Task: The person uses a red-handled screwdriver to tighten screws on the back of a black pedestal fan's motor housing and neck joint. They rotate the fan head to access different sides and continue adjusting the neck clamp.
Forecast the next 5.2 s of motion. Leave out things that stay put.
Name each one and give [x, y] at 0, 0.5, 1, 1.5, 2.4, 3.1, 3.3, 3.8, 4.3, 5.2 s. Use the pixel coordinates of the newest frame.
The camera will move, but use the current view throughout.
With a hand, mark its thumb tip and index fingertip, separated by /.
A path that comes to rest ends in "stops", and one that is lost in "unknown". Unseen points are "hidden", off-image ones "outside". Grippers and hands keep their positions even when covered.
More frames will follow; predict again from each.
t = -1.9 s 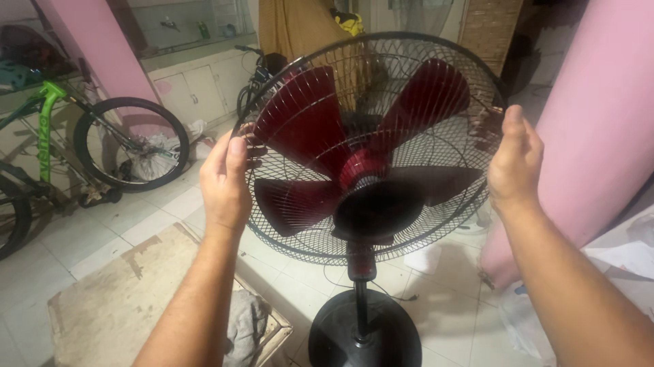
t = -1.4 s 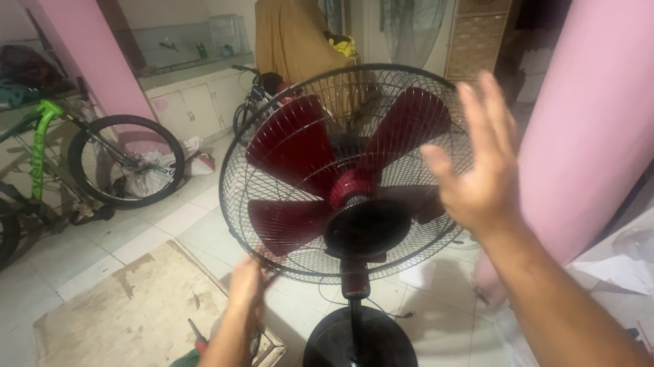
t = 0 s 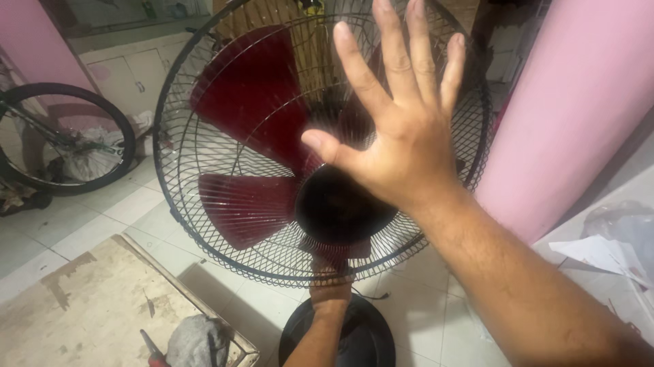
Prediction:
black pedestal fan with red blades: [327, 199] [329, 199] [329, 205] [321, 205] [294, 196] [266, 205] [264, 193] [257, 191] [280, 188] [255, 195]
left hand: [349, 269]/[332, 253] [344, 274]/[329, 253] [324, 278]/[321, 263] [315, 279]/[309, 262] [309, 263]/[314, 260] [325, 283]/[318, 264] [317, 283]/[313, 267] [312, 286]/[303, 267] [305, 289]/[294, 267] [311, 295]/[300, 262]
right hand: [303, 140]/[338, 38] [312, 140]/[344, 39] [339, 184]/[383, 88] [419, 262]/[428, 239] [319, 267]/[318, 258] [327, 299]/[325, 288] [319, 305]/[317, 295] [316, 314]/[314, 285] [328, 289]/[332, 286] [308, 308]/[313, 294]

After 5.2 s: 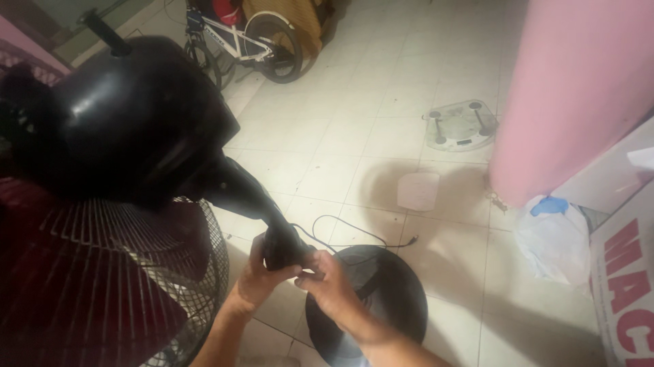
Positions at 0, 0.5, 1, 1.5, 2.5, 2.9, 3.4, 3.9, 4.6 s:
black pedestal fan with red blades: [204, 168] [192, 179] [203, 178] [187, 186] [169, 194] [167, 188] [173, 188] [175, 184] [169, 186]
left hand: [299, 266]/[281, 232] [295, 242]/[269, 223] [294, 245]/[276, 220] [295, 270]/[275, 239] [289, 274]/[255, 262] [287, 273]/[254, 260] [284, 277]/[252, 253] [276, 257]/[237, 234] [273, 253]/[254, 238]
right hand: [298, 281]/[302, 264] [301, 285]/[297, 257] [304, 289]/[302, 259] [304, 282]/[304, 264] [295, 283]/[291, 263] [293, 279]/[287, 255] [291, 279]/[288, 248] [291, 259]/[290, 246] [286, 269]/[282, 227]

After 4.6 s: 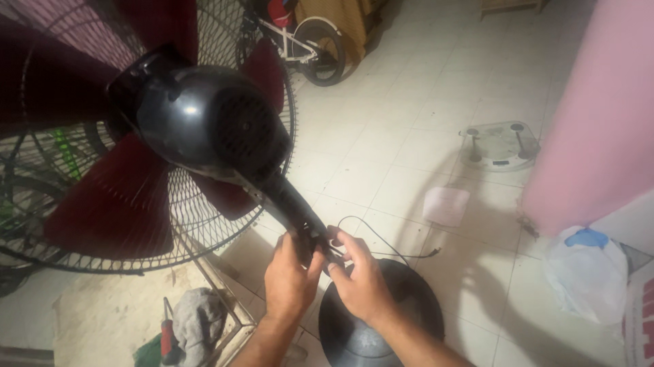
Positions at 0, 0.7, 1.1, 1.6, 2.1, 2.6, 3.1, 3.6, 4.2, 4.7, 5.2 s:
black pedestal fan with red blades: [261, 173] [270, 179] [272, 182] [272, 182] [272, 182] [272, 182] [249, 169] [253, 172] stops
red-handled screwdriver: [168, 331] [168, 331] [165, 331] [163, 331] [275, 313] [385, 263] [371, 255] [376, 264] stops
left hand: [321, 248]/[305, 232] [302, 275]/[299, 263] [197, 300]/[189, 294] [162, 327]/[138, 325] [276, 320]/[273, 305] [319, 250]/[283, 222] [323, 243]/[315, 231] [320, 239]/[307, 227] stops
right hand: [332, 265]/[332, 226] [313, 294]/[308, 269] [287, 309]/[285, 276] [294, 322]/[291, 289] [288, 356]/[278, 303] [395, 267]/[386, 260] [385, 263]/[377, 257] [395, 274]/[381, 262] [395, 276]/[380, 262] [397, 270]/[382, 258] [390, 278]/[382, 257]

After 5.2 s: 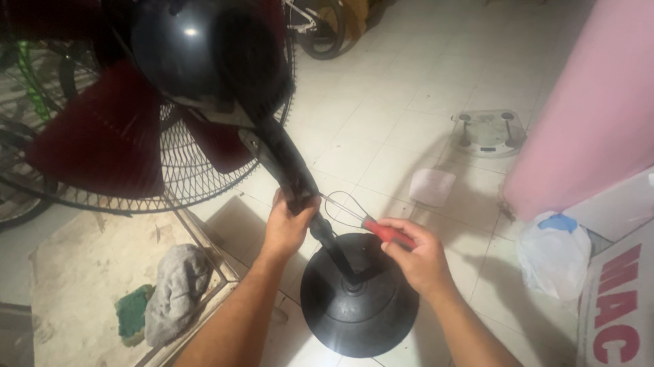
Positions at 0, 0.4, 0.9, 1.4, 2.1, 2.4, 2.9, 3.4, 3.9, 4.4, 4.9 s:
black pedestal fan with red blades: [261, 122] [257, 122] [259, 121] [256, 122] [260, 125] [260, 124] [262, 127] [258, 127] [251, 121] [248, 115] [248, 115]
left hand: [317, 201]/[307, 191] [317, 204]/[305, 188] [318, 203]/[307, 190] [315, 201]/[305, 191] [317, 204]/[306, 191] [319, 205]/[307, 192] [317, 205]/[305, 193] [317, 205]/[300, 188] [321, 195]/[299, 191] [322, 225]/[312, 225] [340, 203]/[347, 208]
right hand: [387, 245]/[380, 224] [388, 234]/[378, 224] [375, 247]/[375, 230] [381, 240]/[377, 225] [381, 240]/[380, 221] [383, 232]/[377, 226] [378, 232]/[371, 234] [375, 237]/[366, 235] [390, 237]/[385, 223] [381, 240]/[377, 223] [381, 238]/[377, 221]

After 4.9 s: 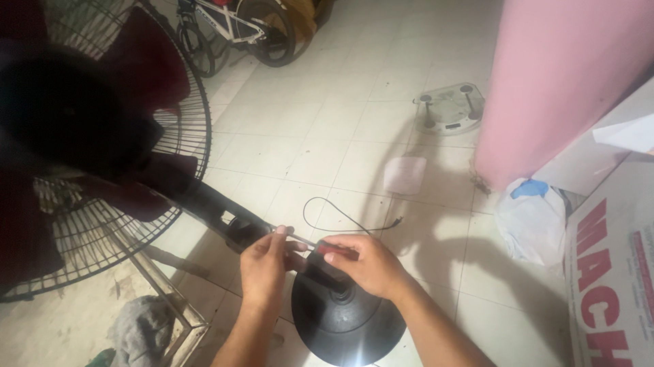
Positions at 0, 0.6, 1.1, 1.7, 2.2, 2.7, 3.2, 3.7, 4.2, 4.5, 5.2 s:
black pedestal fan with red blades: [143, 168] [143, 168] [143, 168] [143, 168] [147, 162] [161, 163] [151, 163] [162, 165] stops
red-handled screwdriver: [322, 248] [321, 245] [317, 243] [315, 243] [312, 240] [321, 243] [311, 240] [316, 233] [318, 244] [319, 239] [316, 238]
left hand: [281, 229]/[292, 231] [275, 230]/[289, 232] [274, 228]/[287, 231] [269, 226]/[284, 229] [244, 229]/[210, 216] [260, 220]/[255, 220] [256, 223]/[251, 220] [261, 227]/[254, 220] [261, 229]/[254, 221] [262, 223]/[254, 217] [265, 217]/[255, 218]
right hand: [327, 258]/[323, 240] [327, 257]/[320, 238] [322, 253]/[316, 240] [324, 259]/[327, 239] [319, 256]/[317, 239] [328, 244]/[325, 249] [311, 249]/[318, 244] [320, 248]/[318, 231] [317, 251]/[319, 248] [321, 241]/[328, 249] [318, 250]/[317, 236]

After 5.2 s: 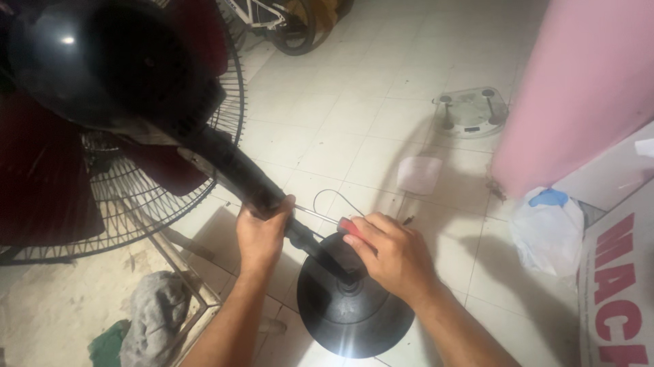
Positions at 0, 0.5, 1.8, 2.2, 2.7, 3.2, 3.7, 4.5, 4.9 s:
red-handled screwdriver: [346, 225] [345, 225] [350, 225] [351, 229] [352, 230] [351, 231] [350, 229] [356, 228] [360, 244]
left hand: [291, 201]/[280, 202] [291, 201]/[280, 202] [295, 203]/[284, 201] [297, 204]/[285, 199] [295, 201]/[280, 197] [298, 200]/[284, 198] [293, 202]/[281, 201] [292, 229]/[270, 196] [282, 223]/[263, 211]
right hand: [348, 238]/[348, 223] [346, 236]/[347, 225] [356, 240]/[355, 220] [356, 239]/[350, 230] [354, 247]/[351, 220] [351, 243]/[350, 224] [350, 243]/[350, 226] [360, 243]/[356, 224] [366, 261]/[359, 244]

